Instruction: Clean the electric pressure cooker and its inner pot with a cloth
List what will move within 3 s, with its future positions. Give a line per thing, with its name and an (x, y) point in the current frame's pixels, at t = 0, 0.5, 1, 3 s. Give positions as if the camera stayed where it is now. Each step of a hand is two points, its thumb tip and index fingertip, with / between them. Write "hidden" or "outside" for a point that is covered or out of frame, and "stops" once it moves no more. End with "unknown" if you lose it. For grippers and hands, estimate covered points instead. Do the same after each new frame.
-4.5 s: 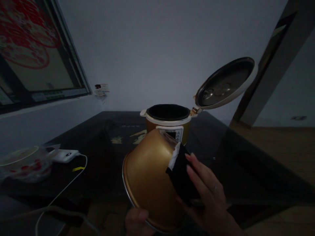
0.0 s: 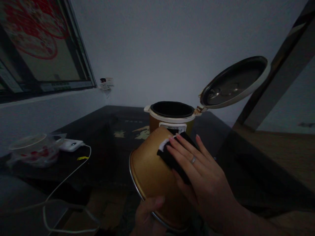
gold inner pot: hidden hidden (164, 176) (174, 175)
black and white cloth: (178, 154) (179, 183) (179, 182) (155, 182)
right hand: (178, 166)/(166, 149) (178, 205)/(160, 182) (181, 209)/(160, 188) (148, 207)/(135, 184)

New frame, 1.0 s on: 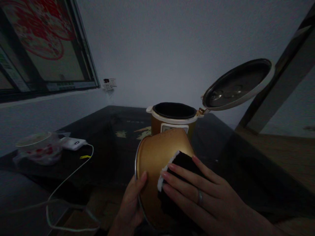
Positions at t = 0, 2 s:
gold inner pot: (166, 177) (176, 176)
black and white cloth: (181, 184) (157, 183)
left hand: (148, 174)/(155, 168) (136, 176)/(149, 171)
right hand: (183, 210)/(163, 188) (151, 207)/(138, 183)

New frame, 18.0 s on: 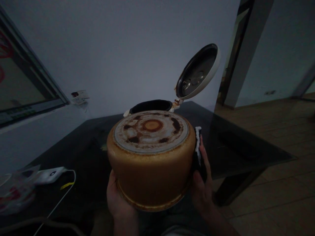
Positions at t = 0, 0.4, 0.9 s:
gold inner pot: (152, 159) (155, 154) (150, 158)
black and white cloth: (199, 154) (192, 171) (193, 151)
left hand: (120, 169)/(123, 158) (122, 167)/(120, 156) (130, 174)/(114, 163)
right hand: (194, 170)/(202, 148) (178, 199)/(187, 179) (182, 172)/(195, 149)

